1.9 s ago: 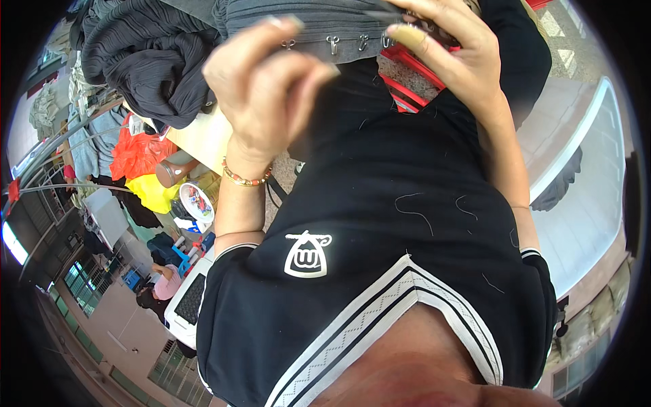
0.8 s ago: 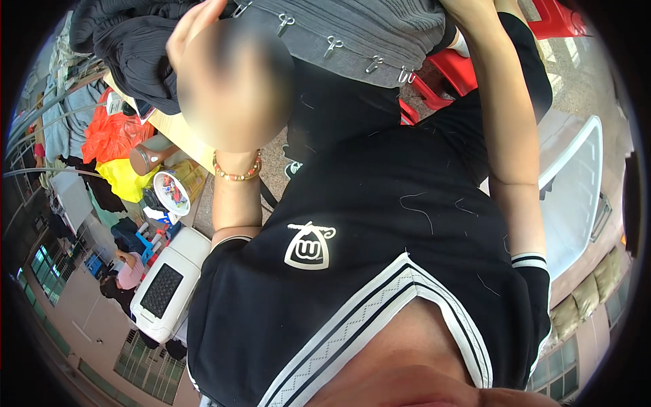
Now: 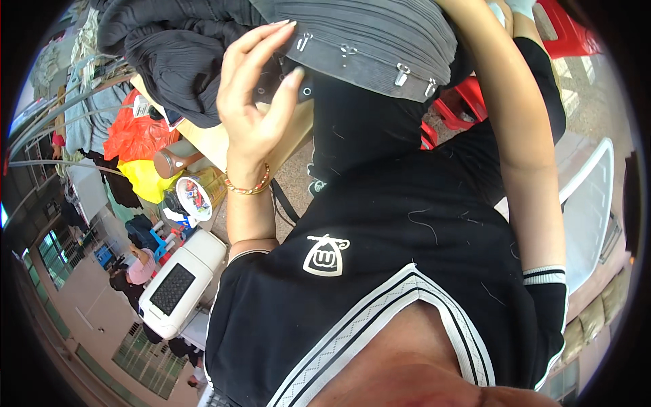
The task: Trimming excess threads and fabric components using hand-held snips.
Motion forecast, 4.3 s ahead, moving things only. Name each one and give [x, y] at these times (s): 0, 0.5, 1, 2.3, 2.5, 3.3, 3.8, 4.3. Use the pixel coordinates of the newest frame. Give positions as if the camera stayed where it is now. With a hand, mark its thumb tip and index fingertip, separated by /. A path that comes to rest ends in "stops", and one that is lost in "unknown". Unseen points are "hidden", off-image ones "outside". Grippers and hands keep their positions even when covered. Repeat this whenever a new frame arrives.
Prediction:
gray pleated garment with metal hooks: [371, 41] [376, 36] [366, 29] [368, 39] [357, 40] [410, 47] [405, 42] [416, 37]
metal thread snips: hidden [435, 23] [420, 33] [403, 38] [391, 39] [481, 74] [487, 89] [473, 100]
left hand: [293, 72]/[292, 31] [330, 61]/[332, 25] [325, 40]/[326, 18] [334, 27]/[319, 35] [332, 28]/[313, 35] [364, 63]/[373, 43] [389, 76]/[416, 53] [404, 66]/[414, 65]
right hand: outside [404, 40]/outside [420, 59]/[395, 7] [411, 56]/[383, 9] [402, 61]/[381, 14] [469, 89]/[477, 40] [471, 106]/[479, 60] [466, 114]/[471, 70]

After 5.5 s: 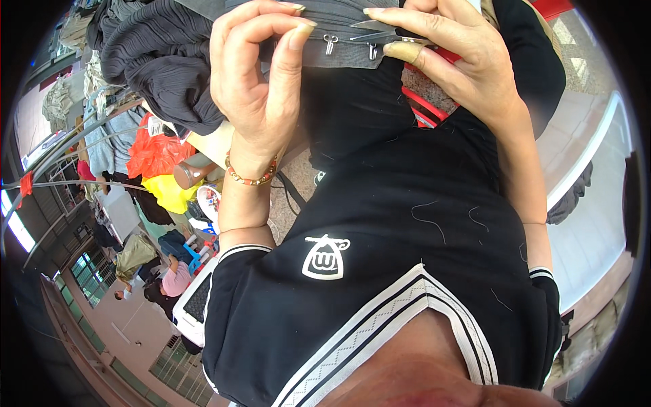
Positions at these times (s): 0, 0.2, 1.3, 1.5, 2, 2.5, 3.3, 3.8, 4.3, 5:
gray pleated garment with metal hooks: [331, 20] [332, 23] [342, 13] outside outside outside outside outside outside outside
metal thread snips: [395, 37] [384, 40] [393, 18] outside outside hidden hidden outside outside outside
left hand: [294, 31]/[292, 19] [297, 32]/[293, 20] [313, 53]/[328, 27] outside outside outside outside [297, 9]/outside outside outside
right hand: [397, 55]/[376, 6] [388, 60]/[364, 13] [395, 39]/outside [516, 35]/[541, 1] outside outside unknown

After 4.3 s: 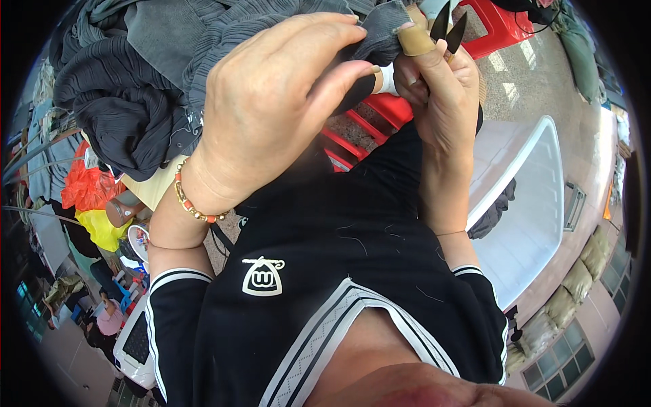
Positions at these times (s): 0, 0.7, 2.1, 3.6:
gray pleated garment with metal hooks: [374, 33] [362, 65] [360, 52] [352, 41]
metal thread snips: [446, 39] [440, 46] [399, 62] [394, 42]
left hand: [347, 66]/[354, 33] [331, 53]/[340, 47] [350, 32]/[357, 27] [338, 17]/[345, 2]
right hand: [415, 36]/[400, 55] [412, 45]/[400, 62] [386, 77]/[399, 50] [383, 54]/[393, 26]

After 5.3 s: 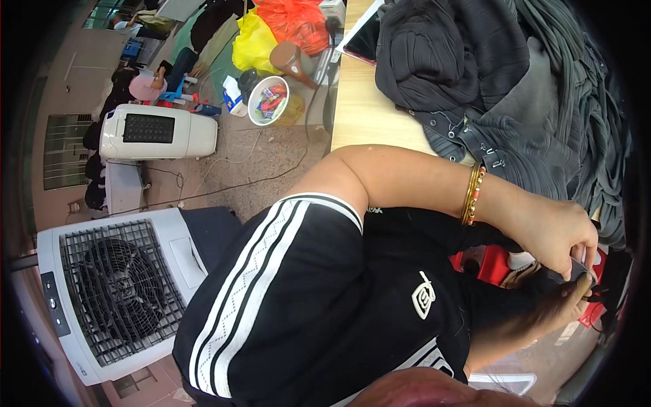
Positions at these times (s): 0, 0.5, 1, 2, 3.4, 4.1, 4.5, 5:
gray pleated garment with metal hooks: [534, 175] [582, 265] [551, 230] [542, 228] [553, 227] [553, 191] [578, 203] [541, 199]
metal thread snips: [595, 295] [583, 279] [564, 259] [554, 251] hidden hidden hidden [547, 241]
left hand: [564, 282]/[578, 270] [565, 259]/[573, 250] [565, 210]/[569, 211] [559, 210]/[562, 211] [561, 214]/[573, 206] [523, 221]/[525, 213] [558, 220]/[556, 209] [541, 174]/[543, 171]
right hand: [588, 277]/[581, 266] [591, 288]/[589, 273] [551, 252]/[574, 243] [540, 254]/[561, 237] [545, 255]/[568, 244] [570, 261]/[581, 250] [564, 277]/[577, 267] [534, 240]/[558, 231]

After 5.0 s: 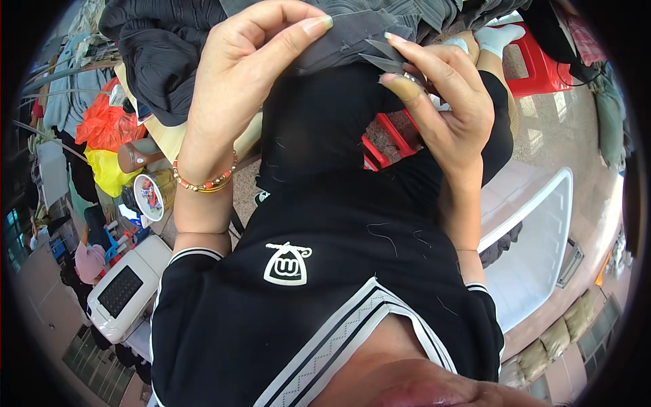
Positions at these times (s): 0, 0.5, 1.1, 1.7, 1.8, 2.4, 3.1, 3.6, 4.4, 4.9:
gray pleated garment with metal hooks: [341, 43] [325, 55] [326, 53] [296, 49] [296, 49] [280, 50] [328, 20] [315, 27] [336, 56] [366, 57]
metal thread snips: [399, 65] [379, 62] [388, 64] [357, 69] [359, 66] [336, 62] [395, 42] [417, 36] [392, 80] [427, 77]
left hand: [303, 28]/[314, 20] [355, 13]/[370, 26] [336, 21]/[342, 34] [266, 32]/[280, 4] [266, 43]/[283, 0] [263, 46]/[283, 6] [306, 37]/[316, 22] [283, 57]/[284, 47] [286, 56]/[291, 39] [333, 78]/[345, 50]
right hand: [387, 82]/[395, 43] [374, 82]/[366, 40] [382, 80]/[379, 46] [360, 86]/[352, 50] [361, 86]/[352, 48] [352, 74]/[330, 40] [387, 53]/[373, 20] [416, 41]/[414, 21] [379, 97]/[379, 58] [404, 84]/[414, 50]

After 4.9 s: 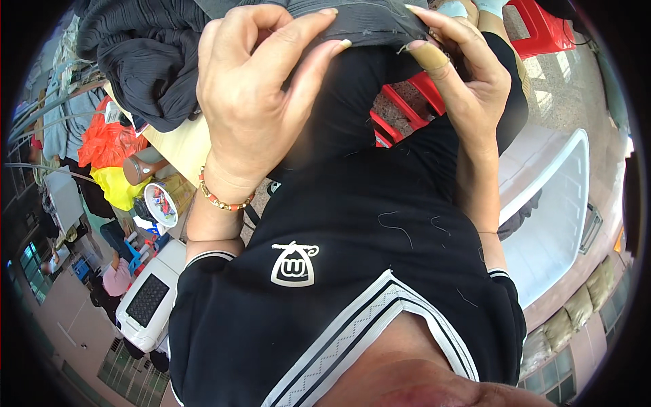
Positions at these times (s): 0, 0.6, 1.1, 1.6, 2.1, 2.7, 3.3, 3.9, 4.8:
gray pleated garment with metal hooks: [361, 22] [348, 25] [303, 32] [301, 31] [298, 35] [301, 34] [283, 38] [296, 47] [290, 45]
metal thread snips: [432, 39] [393, 53] [354, 52] [372, 46] [363, 44] [366, 45] [339, 55] [330, 64] [333, 55]
left hand: [328, 50]/[337, 18] [312, 48]/[310, 36] [235, 39]/[233, 20] [205, 52]/[217, 36] [229, 62]/[246, 47] [237, 64]/[246, 58] [209, 69]/[222, 49] [250, 71]/[263, 55] [242, 66]/[257, 47]
right hand: [407, 48]/[412, 11] [384, 74]/[379, 31] [366, 72]/[341, 30] [381, 68]/[360, 28] [367, 67]/[346, 27] [372, 70]/[357, 31] [352, 78]/[322, 36] [349, 81]/[308, 52] [356, 69]/[326, 35]

